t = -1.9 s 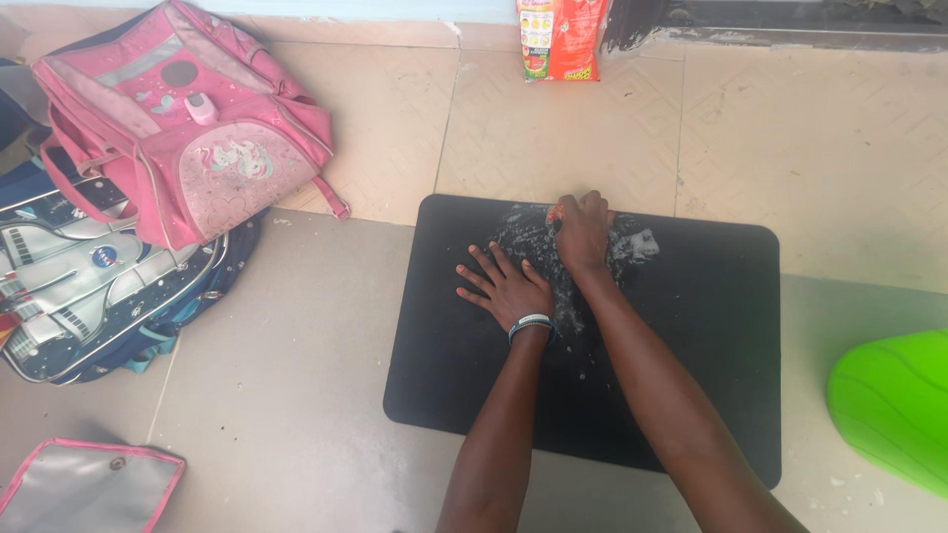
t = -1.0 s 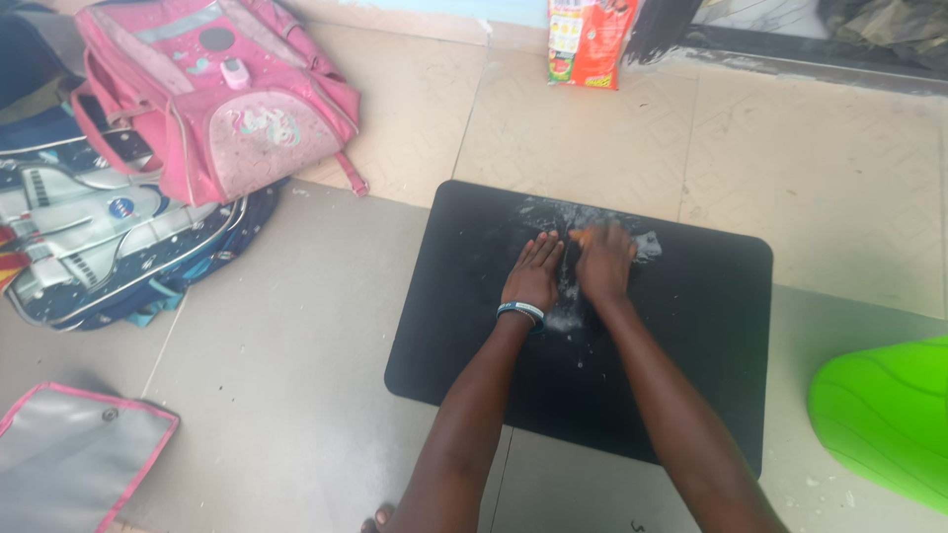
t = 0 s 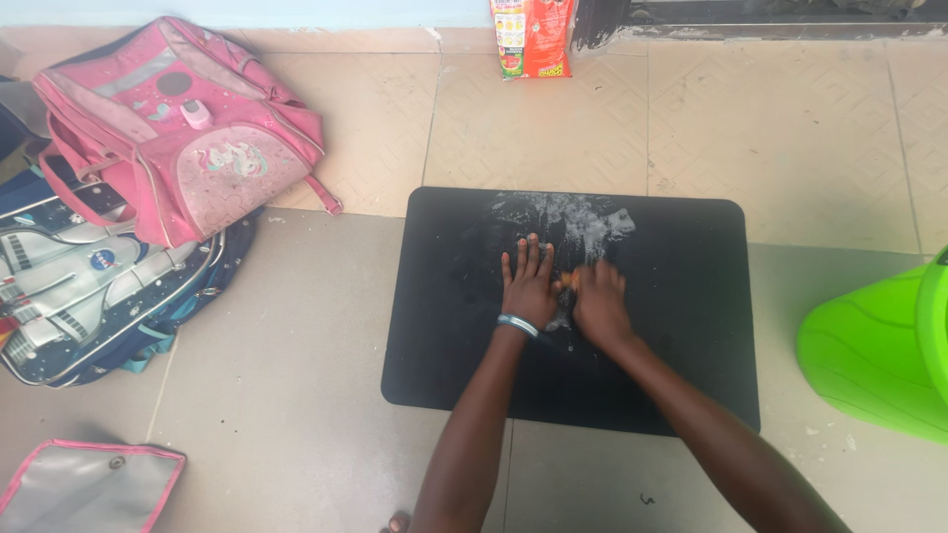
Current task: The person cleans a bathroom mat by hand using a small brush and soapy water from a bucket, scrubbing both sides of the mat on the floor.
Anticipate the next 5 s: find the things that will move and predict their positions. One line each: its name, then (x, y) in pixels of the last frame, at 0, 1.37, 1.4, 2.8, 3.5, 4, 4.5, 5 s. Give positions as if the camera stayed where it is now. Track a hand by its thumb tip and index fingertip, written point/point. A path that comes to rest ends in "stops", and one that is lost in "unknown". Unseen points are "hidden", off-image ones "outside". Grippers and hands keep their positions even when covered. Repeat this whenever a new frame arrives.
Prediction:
small orange scrubber: (572, 280) (517, 358) (516, 356) (509, 358) (523, 381) (507, 377) (514, 404) (506, 295)
left hand: (553, 282)/(546, 245) (511, 311)/(504, 270) (511, 311)/(506, 271) (507, 294)/(506, 264) (524, 301)/(517, 273) (525, 300)/(520, 275) (504, 304)/(529, 280) (469, 288)/(470, 267)
right hand: (581, 287)/(579, 275) (523, 360)/(515, 349) (521, 360)/(512, 349) (491, 363)/(497, 362) (500, 402)/(499, 392) (469, 400)/(460, 390) (505, 423)/(507, 411) (500, 300)/(510, 295)

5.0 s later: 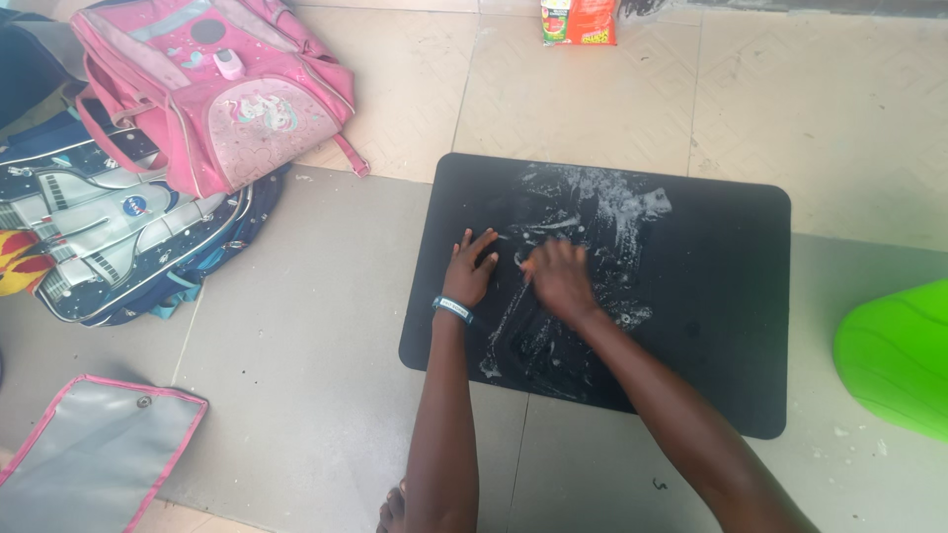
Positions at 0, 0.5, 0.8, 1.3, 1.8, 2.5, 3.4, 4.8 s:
small orange scrubber: (533, 265) (501, 336) (535, 217) (501, 278) (500, 290) (490, 283) (484, 327) (504, 282)
left hand: (495, 256)/(497, 235) (482, 230)/(500, 223) (480, 222)/(500, 217) (473, 210)/(492, 206) (458, 211)/(470, 202) (444, 207)/(469, 203) (470, 209)/(480, 209) (483, 224)/(487, 215)
right hand: (526, 269)/(537, 264) (493, 338)/(499, 335) (529, 215)/(537, 216) (499, 280)/(501, 279) (498, 292)/(503, 290) (487, 283)/(493, 281) (486, 331)/(488, 331) (506, 289)/(506, 284)

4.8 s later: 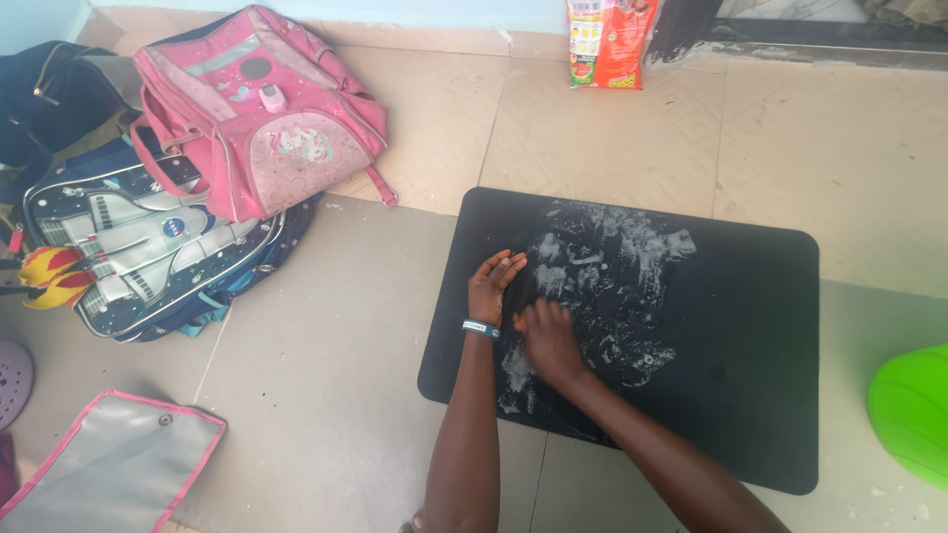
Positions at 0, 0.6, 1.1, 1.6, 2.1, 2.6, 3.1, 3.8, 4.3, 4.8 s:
small orange scrubber: (524, 320) (534, 305) (514, 339) (506, 371) (524, 413) (588, 381) (596, 360) (596, 281) (565, 239) (611, 236)
left hand: (504, 261)/(508, 252) (510, 265)/(515, 252) (511, 267)/(516, 254) (514, 271)/(519, 257) (515, 271)/(519, 259) (548, 292)/(541, 269) (576, 302)/(576, 275) (577, 287)/(572, 260) (576, 282)/(556, 253) (591, 268)/(549, 246)
right hand: (526, 326)/(526, 321) (534, 308)/(537, 300) (510, 340)/(517, 340) (508, 379)/(507, 369) (529, 416)/(520, 408) (586, 361)/(584, 348) (586, 360)/(588, 355) (589, 278)/(595, 280) (555, 239)/(561, 240) (620, 214)/(635, 210)

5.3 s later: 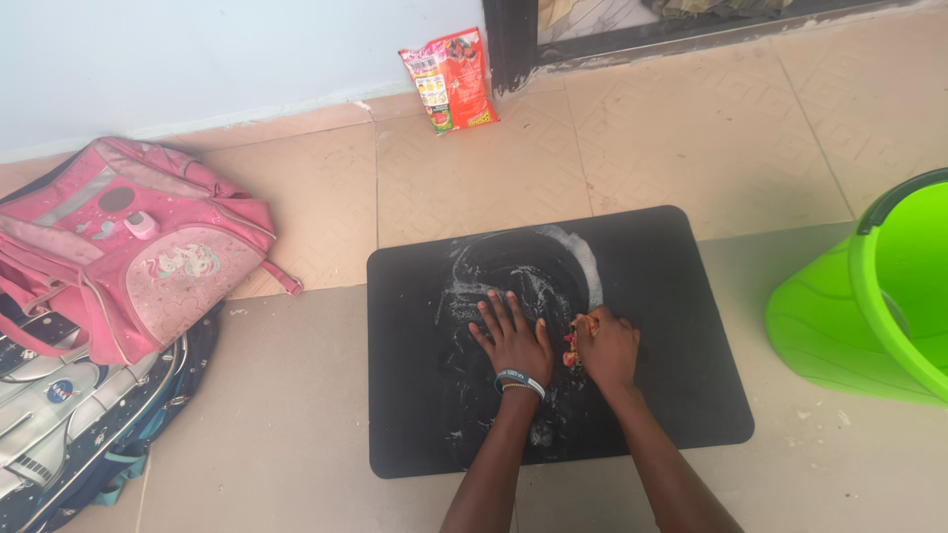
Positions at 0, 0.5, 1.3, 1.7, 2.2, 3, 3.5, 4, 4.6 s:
small orange scrubber: (576, 342) (576, 268) (563, 236) (565, 261) (547, 228) (572, 253) (582, 309) (587, 306) (572, 306)
left hand: (539, 318)/(504, 292) (569, 327)/(524, 299) (564, 319)/(522, 294) (567, 317)/(524, 290) (568, 308)/(521, 285) (566, 307)/(521, 285) (548, 310)/(520, 286) (555, 316)/(523, 285) (552, 316)/(529, 287)
right hand: (580, 310)/(590, 316) (571, 274)/(565, 261) (553, 239)/(557, 232) (566, 270)/(561, 250) (541, 232)/(542, 219) (571, 244)/(580, 227) (574, 304)/(579, 291) (588, 298)/(591, 301) (564, 307)/(584, 300)

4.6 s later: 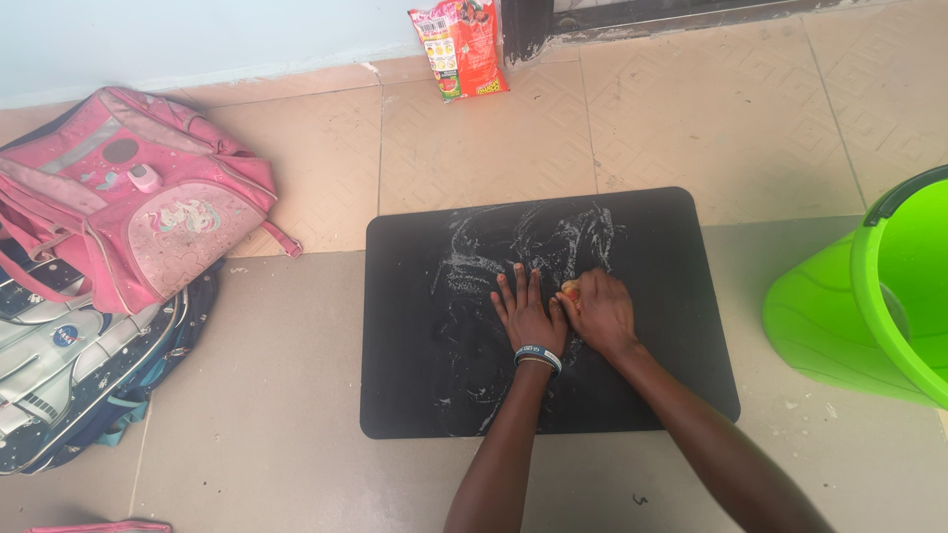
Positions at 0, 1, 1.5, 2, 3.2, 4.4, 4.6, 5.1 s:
small orange scrubber: (573, 292) (552, 280) (555, 263) (547, 269) (553, 253) (557, 299) (545, 312) (532, 272)
left hand: (552, 300)/(531, 270) (522, 308)/(516, 266) (522, 309)/(500, 262) (500, 298)/(500, 265) (485, 298)/(491, 276) (517, 280)/(476, 260) (514, 281)/(477, 260) (503, 282)/(475, 261)
right hand: (564, 292)/(585, 285) (544, 280)/(553, 280) (547, 255)/(559, 263) (538, 259)/(550, 270) (534, 251)/(549, 263) (550, 289)/(559, 299) (538, 305)/(552, 313) (524, 265)/(536, 269)

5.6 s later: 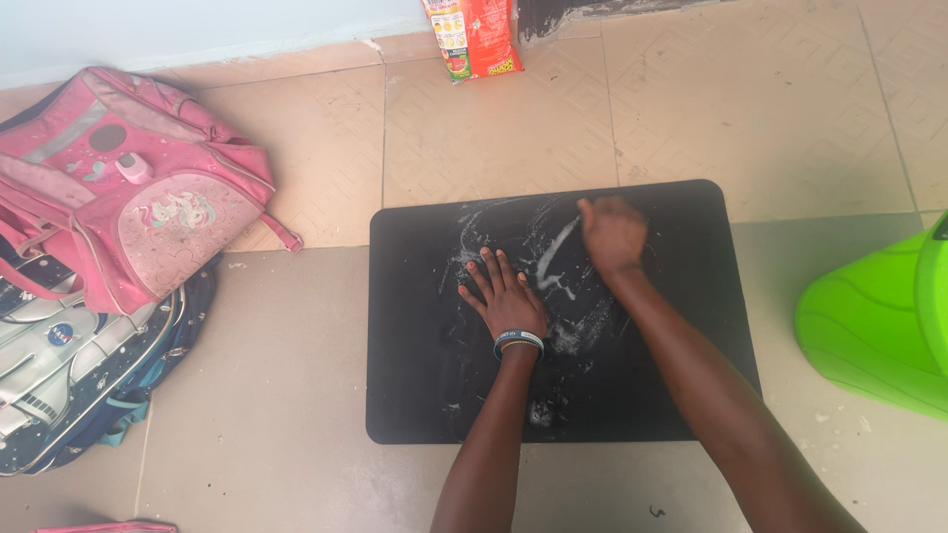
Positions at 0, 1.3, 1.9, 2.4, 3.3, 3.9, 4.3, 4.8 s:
small orange scrubber: (590, 213) (532, 236) (506, 247) (486, 246) (436, 240) (492, 323) (534, 291) (529, 255)
left hand: (520, 275)/(495, 250) (511, 288)/(478, 254) (506, 284)/(462, 257) (485, 279)/(445, 270) (460, 294)/(428, 287) (433, 309)/(413, 296) (473, 305)/(444, 291) (468, 307)/(453, 293)
right hand: (580, 203)/(597, 216) (526, 233)/(536, 238) (502, 235)/(516, 245) (484, 239)/(501, 244) (423, 247)/(443, 239) (485, 312)/(485, 322) (527, 305)/(525, 271) (541, 262)/(532, 243)

